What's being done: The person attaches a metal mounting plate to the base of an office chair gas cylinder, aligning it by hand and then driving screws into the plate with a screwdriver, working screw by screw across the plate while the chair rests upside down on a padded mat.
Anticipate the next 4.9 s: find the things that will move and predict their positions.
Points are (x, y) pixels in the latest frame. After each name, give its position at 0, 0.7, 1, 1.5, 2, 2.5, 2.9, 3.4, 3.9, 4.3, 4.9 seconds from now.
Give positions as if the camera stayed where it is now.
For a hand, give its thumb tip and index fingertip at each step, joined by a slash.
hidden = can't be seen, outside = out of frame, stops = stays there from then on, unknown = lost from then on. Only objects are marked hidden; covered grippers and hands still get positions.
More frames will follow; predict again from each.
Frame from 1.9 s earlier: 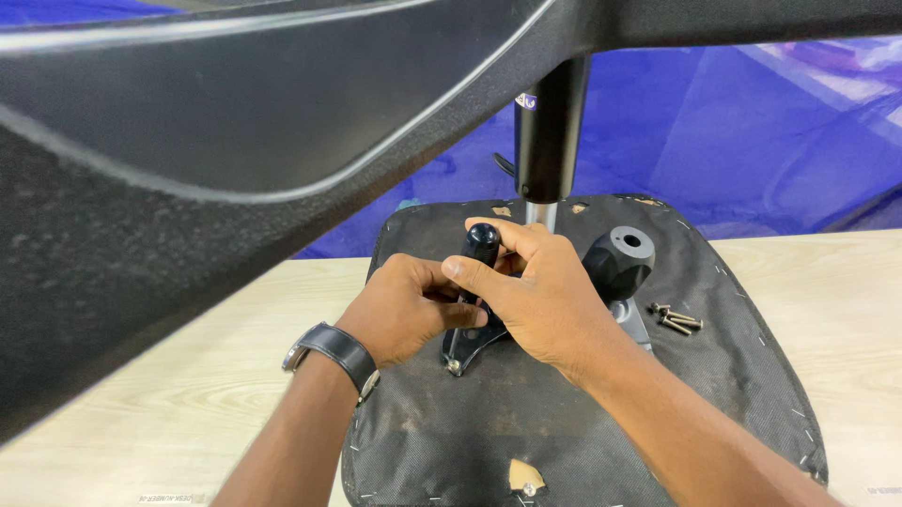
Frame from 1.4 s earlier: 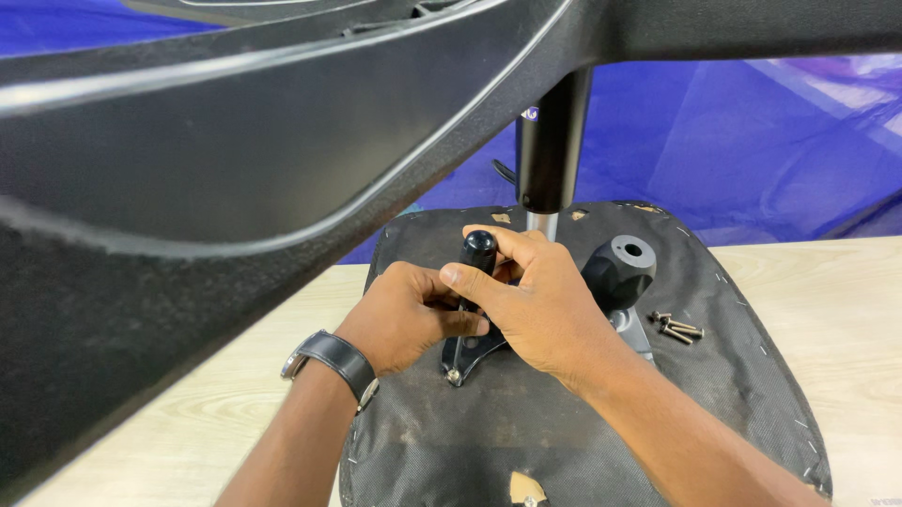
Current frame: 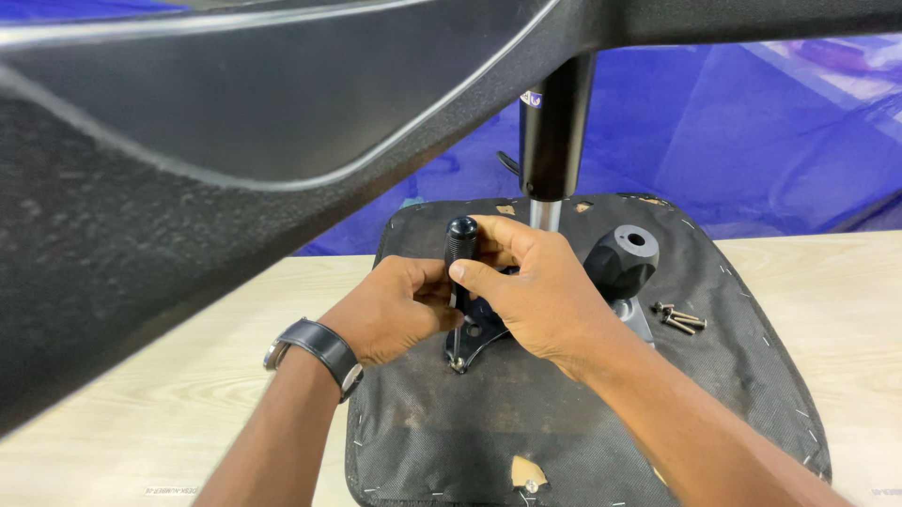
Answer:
black-handled screwdriver: (459, 279) (459, 279) (462, 281) (463, 278) (481, 274) (474, 283) (468, 283) stops
left hand: (462, 319)/(477, 299) (467, 310)/(476, 288) (484, 309)/(452, 293) (462, 307)/(458, 289) (452, 344)/(458, 299) (457, 359)/(461, 349) (465, 356)/(462, 353) (458, 302)/(477, 277) (481, 318)/(454, 293) (474, 309)/(470, 281) (476, 310)/(468, 286)
right hand: (455, 267)/(448, 240) (459, 266)/(453, 235) (448, 267)/(443, 277) (461, 260)/(451, 248) (463, 244)/(473, 269) (457, 259)/(471, 288) (454, 264)/(459, 259) (467, 263)/(458, 241) (461, 251)/(465, 229) (450, 255)/(454, 256) (454, 264)/(455, 275)

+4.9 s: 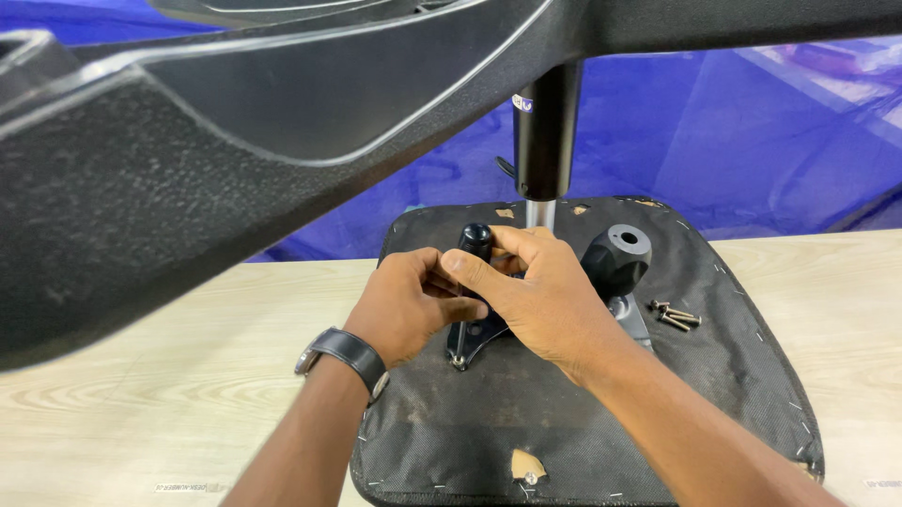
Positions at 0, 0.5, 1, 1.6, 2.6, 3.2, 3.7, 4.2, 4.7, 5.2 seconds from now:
left hand: (479, 311)/(470, 287) (478, 313)/(472, 287) (476, 309)/(483, 279) (475, 302)/(481, 275) (489, 314)/(483, 271) (485, 315)/(478, 286) (488, 324)/(455, 307) (491, 303)/(488, 277) (488, 308)/(483, 287) (487, 305)/(477, 288)
right hand: (457, 265)/(458, 276) (460, 259)/(460, 239) (475, 259)/(470, 240) (476, 252)/(462, 246) (471, 262)/(481, 232) (468, 261)/(469, 241) (455, 265)/(463, 286) (463, 247)/(468, 266) (460, 259)/(470, 277) (460, 255)/(468, 276)

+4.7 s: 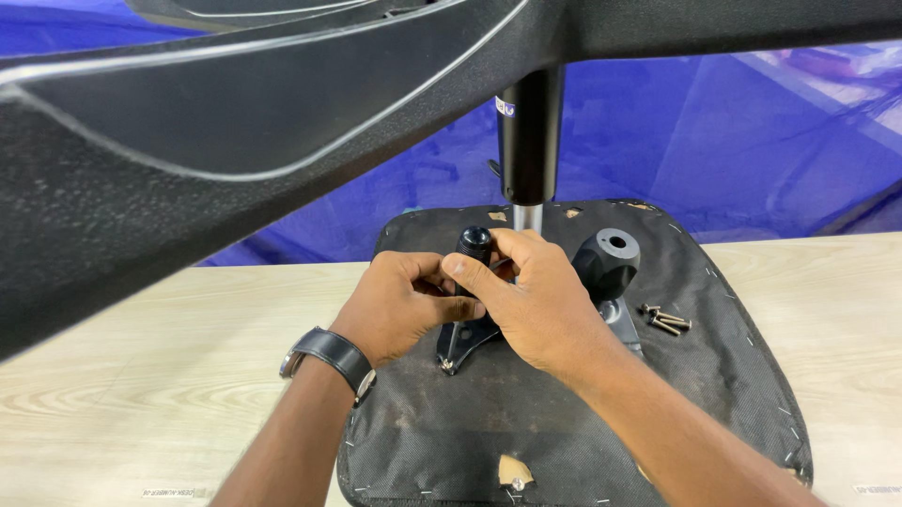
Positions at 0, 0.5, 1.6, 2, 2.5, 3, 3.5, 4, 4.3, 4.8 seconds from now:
left hand: (479, 312)/(475, 291) (478, 309)/(469, 292) (475, 312)/(473, 289) (477, 310)/(472, 290) (474, 311)/(474, 287) (476, 312)/(467, 297) (474, 313)/(467, 290) (475, 316)/(469, 291) (451, 370)/(454, 335) (445, 370)/(450, 363)
right hand: (450, 263)/(461, 281) (449, 260)/(458, 280) (446, 266)/(455, 278) (449, 257)/(458, 276) (449, 263)/(458, 276) (450, 258)/(457, 275) (449, 261)/(460, 277) (448, 260)/(460, 279) (451, 262)/(465, 269) (449, 267)/(462, 243)

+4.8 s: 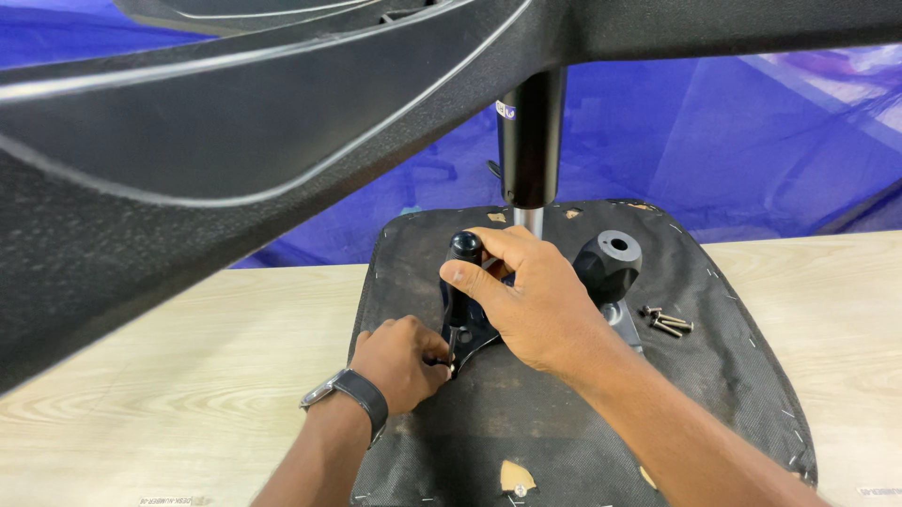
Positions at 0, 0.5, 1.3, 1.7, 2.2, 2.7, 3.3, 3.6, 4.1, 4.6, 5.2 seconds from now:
black-handled screwdriver: (458, 294) (457, 297) (457, 293) (463, 295) (463, 295) (462, 291) (466, 294) (461, 289) (471, 280) stops
left hand: (443, 373)/(447, 366) (452, 375)/(444, 378) (450, 362)/(455, 353) (445, 366)/(464, 343) (461, 361)/(449, 350) (452, 355)/(450, 345) (458, 355)/(450, 340) (457, 351)/(443, 346) (441, 362)/(449, 347) (455, 374)/(439, 362) (454, 378)/(443, 372)
right hand: (446, 270)/(459, 246) (429, 276)/(447, 249) (450, 268)/(446, 258) (447, 269)/(452, 240) (441, 272)/(456, 299) (444, 274)/(450, 293) (438, 270)/(456, 294) (451, 269)/(453, 255) (459, 262)/(465, 240) stops

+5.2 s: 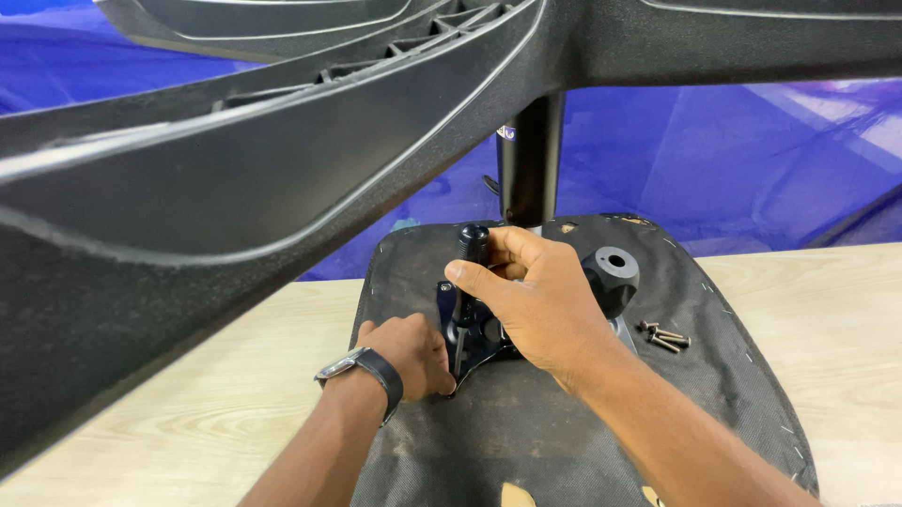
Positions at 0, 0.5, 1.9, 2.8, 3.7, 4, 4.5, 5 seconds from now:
black-handled screwdriver: (467, 292) (468, 290) (455, 306) (450, 306) (458, 307) (449, 300) stops
left hand: (448, 390)/(437, 384) (454, 393)/(443, 389) (450, 373)/(455, 367) (462, 361)/(451, 355) (462, 366)/(455, 352) (454, 354)/(445, 351) (448, 353)/(451, 346) (458, 354)/(447, 349)
right hand: (455, 269)/(461, 259) (455, 267)/(458, 259) (429, 299)/(455, 275) (432, 288)/(452, 255) (439, 285)/(451, 256) (445, 293)/(446, 262) (443, 283)/(448, 286) (441, 291)/(448, 287)

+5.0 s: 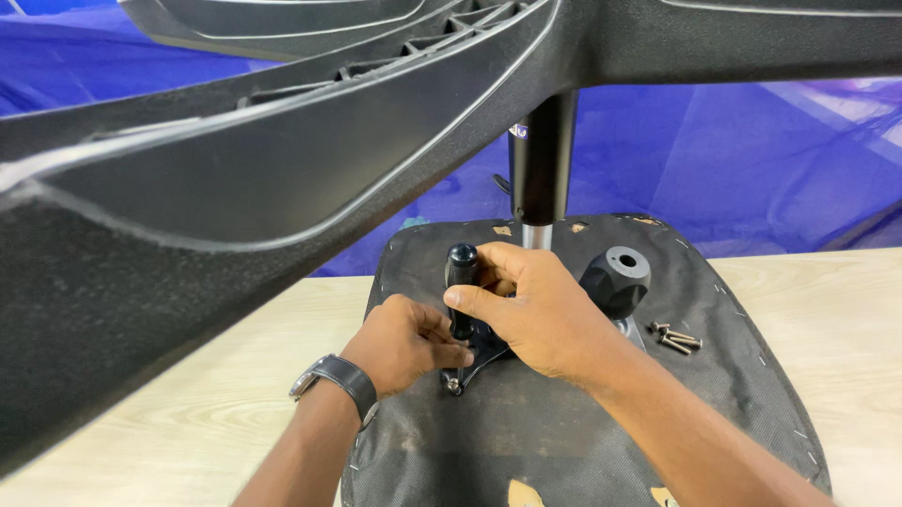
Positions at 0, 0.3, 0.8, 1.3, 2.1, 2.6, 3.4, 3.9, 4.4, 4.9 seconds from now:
right hand: (451, 296)/(458, 293) (453, 293)/(462, 290) (451, 297)/(455, 292) (449, 293)/(456, 292) (446, 299)/(432, 239) (448, 293)/(445, 256) (456, 298)/(455, 273) (449, 293)/(447, 266) (458, 302)/(445, 271) (464, 306)/(453, 274)

